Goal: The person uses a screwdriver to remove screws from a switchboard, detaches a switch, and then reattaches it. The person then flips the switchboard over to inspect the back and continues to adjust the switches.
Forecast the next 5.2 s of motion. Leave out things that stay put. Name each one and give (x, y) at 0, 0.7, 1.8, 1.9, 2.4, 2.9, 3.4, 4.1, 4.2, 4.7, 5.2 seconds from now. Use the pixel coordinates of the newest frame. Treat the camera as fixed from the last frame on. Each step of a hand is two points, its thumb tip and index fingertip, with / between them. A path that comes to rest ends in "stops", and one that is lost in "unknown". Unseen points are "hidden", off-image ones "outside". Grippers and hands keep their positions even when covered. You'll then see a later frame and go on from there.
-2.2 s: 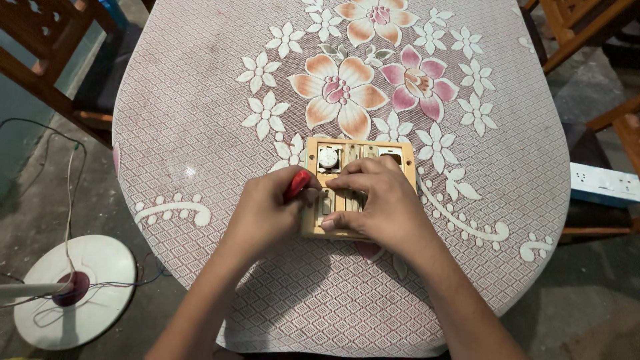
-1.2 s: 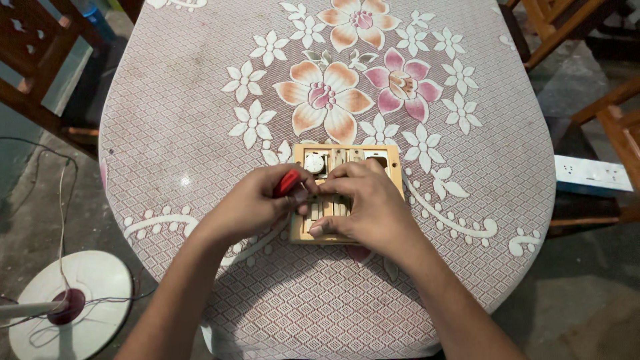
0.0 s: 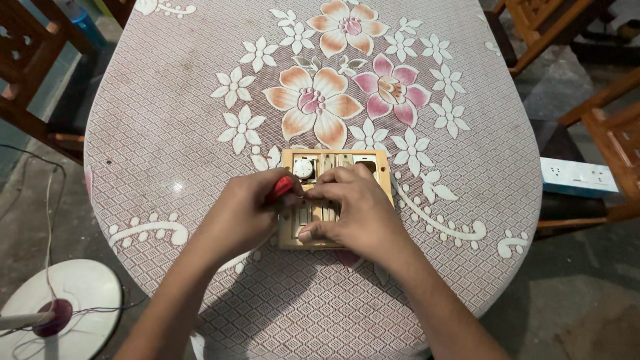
red-handled screwdriver: (280, 189) (291, 193) (288, 208) (288, 208) (286, 198) (283, 196) (275, 209) (247, 184) (248, 186) (233, 201) (233, 201)
left hand: (289, 205)/(296, 192) (299, 224)/(290, 197) (282, 217)/(278, 207) (280, 218)/(280, 207) (288, 212)/(278, 211) (293, 207)/(293, 224) (297, 216)/(293, 234) (243, 197)/(240, 194) (244, 196)/(238, 187) (296, 197)/(276, 167) (297, 200)/(280, 166)
right hand: (302, 243)/(311, 193) (303, 244)/(311, 193) (301, 246)/(307, 197) (301, 246)/(307, 197) (302, 248)/(311, 198) (317, 230)/(309, 198) (309, 238)/(311, 198) (292, 222)/(308, 211) (293, 219)/(307, 210) (298, 216)/(308, 206) (309, 209)/(313, 188)

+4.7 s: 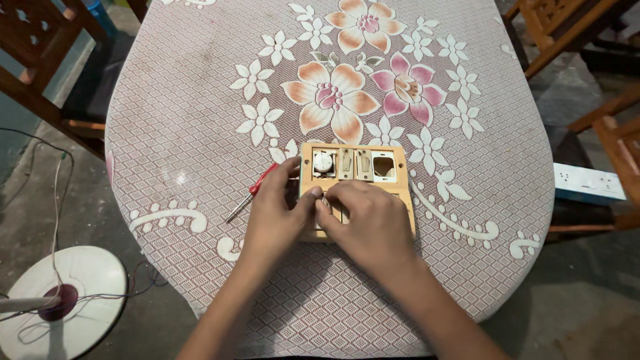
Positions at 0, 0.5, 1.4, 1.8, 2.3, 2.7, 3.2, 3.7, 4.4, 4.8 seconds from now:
short thin wire: (326, 202) (328, 194) (332, 192) (335, 191) (335, 192) (337, 191) hidden hidden hidden hidden
left hand: (317, 190)/(298, 159) (318, 193)/(301, 158) (318, 193)/(304, 164) (318, 195)/(305, 169) (316, 201)/(322, 169) (320, 205)/(334, 175) (330, 214)/(342, 187) (332, 217)/(348, 186) (334, 234)/(345, 197) (338, 232)/(345, 199)
right hand: (321, 207)/(330, 199) (332, 202)/(335, 182) (354, 190)/(341, 185) (351, 203)/(344, 188) (347, 230)/(350, 187) (349, 230)/(351, 189) (349, 229)/(354, 188) (350, 222)/(356, 191) stops

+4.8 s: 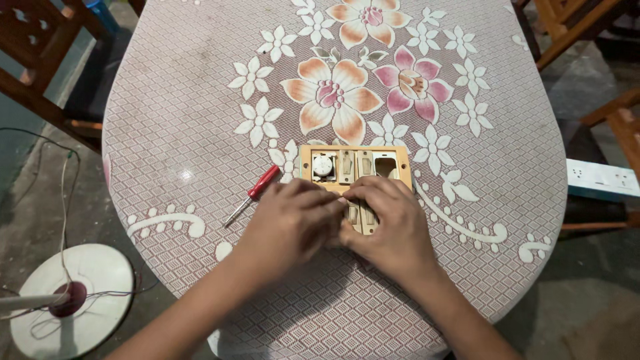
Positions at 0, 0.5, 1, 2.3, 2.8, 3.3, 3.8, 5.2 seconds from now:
left hand: (335, 237)/(343, 203) (320, 214)/(332, 206) (324, 211)/(327, 211) (318, 206)/(316, 204) (320, 214)/(330, 203) (314, 218)/(331, 210) (331, 223)/(328, 217) (323, 259)/(336, 208)
right hand: (346, 225)/(352, 196) (352, 236)/(354, 194) (344, 236)/(352, 193) (346, 232)/(350, 195) (349, 237)/(351, 197) (348, 232)/(349, 199) (348, 229)/(351, 199) (342, 247)/(348, 196)

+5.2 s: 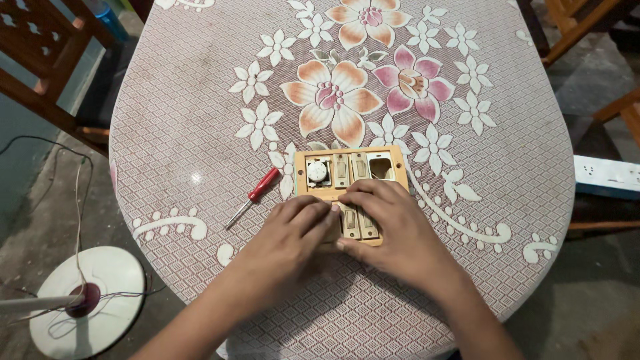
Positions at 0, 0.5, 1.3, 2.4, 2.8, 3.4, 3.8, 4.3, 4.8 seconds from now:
short thin wire: hidden hidden hidden (330, 211) (330, 211) (325, 209) (323, 205) (325, 196) (319, 194)
left hand: (324, 263)/(335, 211) (321, 259)/(335, 215) (329, 255)/(334, 209) (329, 258)/(299, 186) (321, 251)/(298, 194) (336, 254)/(310, 203) stops
right hand: (343, 249)/(348, 198) (347, 262)/(346, 195) (345, 261)/(345, 197) (358, 259)/(384, 182) (360, 255)/(386, 182) (331, 215)/(336, 210) (338, 205)/(335, 203) (334, 186)/(338, 182) (320, 179)/(328, 172)

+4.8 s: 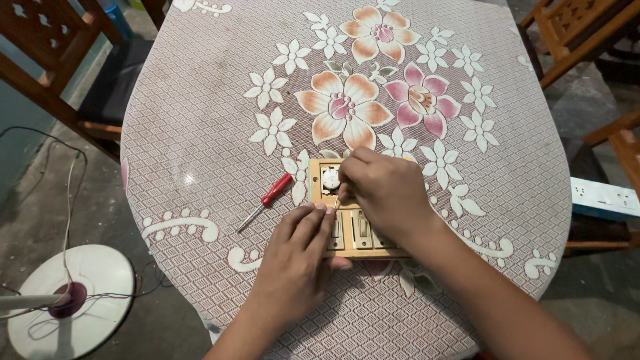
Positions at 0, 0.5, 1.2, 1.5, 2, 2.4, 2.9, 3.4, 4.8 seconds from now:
short thin wire: (339, 202) (336, 201) (348, 195) (349, 192) hidden hidden hidden hidden hidden
left hand: (351, 263)/(329, 210) (349, 263)/(330, 211) (343, 207)/(333, 201) (344, 201)/(334, 204) (345, 198)/(338, 194) (345, 198)/(337, 193) (343, 202)/(338, 197) (345, 206)/(338, 202) (342, 188)/(335, 188)
right hand: (339, 187)/(348, 181) (338, 186)/(344, 180) (354, 197)/(359, 186) (356, 198)/(354, 182) (359, 197)/(351, 184) (348, 196)/(349, 187) (348, 196)/(352, 189) (349, 194)/(352, 185) (353, 189)/(349, 179)

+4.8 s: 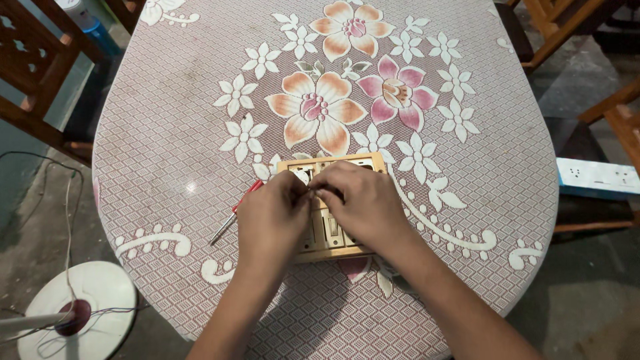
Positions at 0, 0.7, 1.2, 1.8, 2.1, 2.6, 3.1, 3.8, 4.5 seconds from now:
left hand: (308, 194)/(301, 194) (307, 202)/(300, 200) (307, 201)/(298, 201) (304, 208)/(298, 207) (304, 210)/(297, 208) (300, 211)/(297, 206) (304, 204)/(298, 205) (305, 200)/(303, 197) (313, 201)/(295, 201)
right hand: (318, 194)/(314, 184) (313, 194)/(313, 182) (315, 195)/(318, 160) (312, 196)/(325, 176) (312, 196)/(326, 176) (308, 196)/(324, 179) (311, 192)/(328, 178) (319, 186)/(314, 159) (312, 189)/(314, 165)

